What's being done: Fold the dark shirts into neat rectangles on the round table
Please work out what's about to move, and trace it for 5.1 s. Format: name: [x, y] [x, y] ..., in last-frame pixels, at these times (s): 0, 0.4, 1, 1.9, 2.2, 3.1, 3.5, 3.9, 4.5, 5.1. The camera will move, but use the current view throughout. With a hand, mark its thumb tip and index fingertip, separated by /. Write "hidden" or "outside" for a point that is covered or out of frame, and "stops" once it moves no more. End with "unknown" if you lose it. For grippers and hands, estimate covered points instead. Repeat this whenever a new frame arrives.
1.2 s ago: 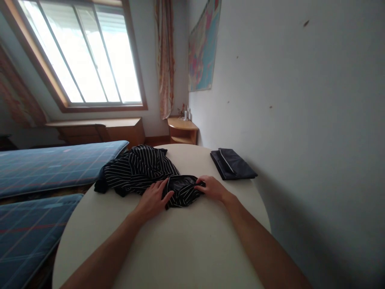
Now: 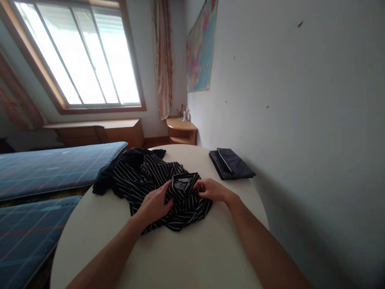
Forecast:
black shirt with white stripes: [168, 186] [171, 197] [177, 213] [170, 209] [170, 209] [169, 210] [167, 205] [168, 209] [162, 192] [170, 206]
left hand: [171, 198]/[173, 180] [164, 184]/[167, 174] [173, 202]/[182, 187] [167, 190]/[169, 177] [169, 190]/[168, 177] [167, 188]/[160, 182] [160, 180]/[161, 180] [172, 191]/[168, 175] [141, 177]/[145, 174] [165, 203]/[177, 181]
right hand: [200, 194]/[193, 191] [210, 169]/[206, 168] [199, 177]/[198, 176] [197, 194]/[194, 183] [200, 188]/[196, 185] [203, 187]/[206, 187] [213, 168]/[211, 163] [197, 196]/[192, 185] [221, 165]/[215, 161] [199, 191]/[195, 187]

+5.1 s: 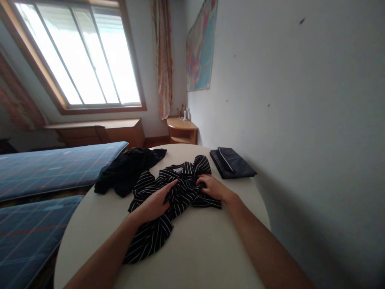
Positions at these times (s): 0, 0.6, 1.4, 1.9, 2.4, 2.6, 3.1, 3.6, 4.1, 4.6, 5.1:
black shirt with white stripes: [171, 205] [168, 194] [172, 197] [171, 196] [169, 171] [168, 171] [172, 172] [171, 173] [173, 175] [171, 173] [173, 176]
left hand: [166, 202]/[178, 180] [153, 176]/[150, 169] [159, 186]/[153, 176] [148, 178]/[156, 177] [147, 147]/[144, 136] [146, 152]/[135, 138] [167, 185]/[164, 180] [147, 176]/[146, 175] [169, 194]/[167, 191] [169, 199]/[166, 192] [169, 196]/[169, 196]
right hand: [200, 190]/[196, 186] [203, 185]/[202, 169] [212, 175]/[206, 174] [217, 176]/[220, 165] [227, 165]/[223, 162] [222, 163]/[217, 160] [201, 183]/[197, 181] [224, 161]/[221, 160] [193, 194]/[193, 184] [201, 178]/[201, 178] [206, 174]/[201, 172]

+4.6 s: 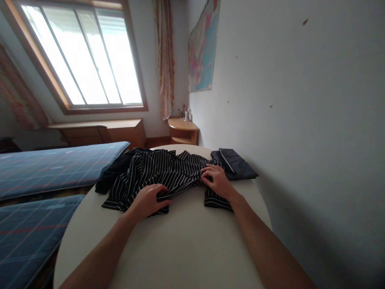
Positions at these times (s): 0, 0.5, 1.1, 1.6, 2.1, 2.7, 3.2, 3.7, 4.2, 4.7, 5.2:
left hand: [169, 200]/[166, 193] [170, 197]/[170, 197] [170, 205]/[172, 190] [168, 198]/[170, 200] [160, 191]/[163, 190] [160, 184]/[161, 184] [160, 194]/[168, 196] [162, 203]/[166, 199] [148, 174]/[146, 176] [144, 179]/[144, 171] [157, 183]/[158, 182]
right hand: [202, 179]/[202, 179] [206, 175]/[202, 173] [200, 177]/[198, 175] [216, 169]/[215, 167] [229, 167]/[226, 161] [188, 203]/[188, 195] [199, 177]/[198, 175] [202, 184]/[194, 185] [197, 185]/[197, 187] [202, 177]/[199, 177] [194, 199]/[191, 181]

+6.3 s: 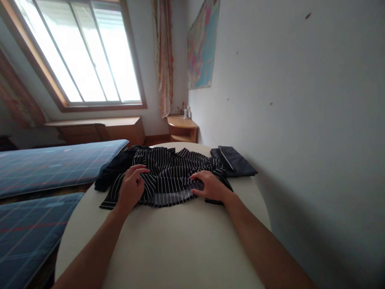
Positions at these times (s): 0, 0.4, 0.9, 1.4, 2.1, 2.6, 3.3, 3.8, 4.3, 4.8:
black shirt with white stripes: [171, 174] [172, 175] [171, 172] [171, 173] [170, 175] [171, 177] [172, 187] stops
left hand: [140, 179]/[149, 172] [148, 188]/[157, 187] [143, 194]/[158, 188] [139, 172]/[141, 169] [163, 187]/[161, 188] [168, 197]/[169, 197] [172, 209]/[174, 201] [165, 191]/[167, 189] [162, 191]/[160, 183] [170, 197]/[168, 186]
right hand: [193, 191]/[191, 180] [189, 192]/[186, 188] [196, 181]/[193, 179] [199, 175]/[195, 175] [191, 187]/[195, 192] [190, 193]/[191, 194] [191, 195]/[187, 187] [177, 222]/[170, 214] [197, 181]/[199, 177] [207, 170]/[206, 165]

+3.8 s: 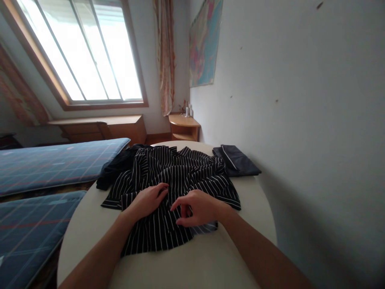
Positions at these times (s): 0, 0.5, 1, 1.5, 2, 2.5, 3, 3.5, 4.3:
black shirt with white stripes: [174, 187] [173, 185] [173, 185] [175, 186] [173, 196] [175, 196] [180, 204] stops
left hand: [167, 190]/[169, 188] [163, 191]/[161, 182] [171, 196]/[170, 185] [173, 201]/[173, 190] [186, 226]/[176, 232] [186, 241]/[193, 226] [183, 205]/[190, 192] [174, 198]/[174, 188] [173, 200]/[173, 186]
right hand: [179, 223]/[172, 214] [199, 180]/[201, 177] [209, 170]/[208, 164] [218, 164]/[219, 158] [216, 165]/[215, 161] [219, 170]/[218, 171] [205, 176]/[204, 178] [215, 180]/[223, 184] [220, 163]/[219, 162]

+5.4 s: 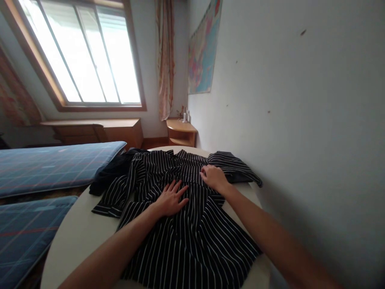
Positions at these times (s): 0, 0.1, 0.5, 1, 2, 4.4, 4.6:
black shirt with white stripes: [182, 209] [180, 209] [179, 204] [179, 201] [185, 211] [190, 202] [191, 202]
left hand: [188, 200]/[187, 187] [189, 196]/[187, 184] [187, 188]/[184, 177] [184, 184]/[180, 174] [191, 195]/[193, 189] [168, 194]/[164, 180] [168, 188]/[164, 179]
right hand: [201, 173]/[203, 173] [195, 180]/[199, 181] [192, 187]/[192, 183] [205, 198]/[208, 188] [194, 187]/[198, 180] [175, 236]/[181, 229] [173, 243]/[170, 225]

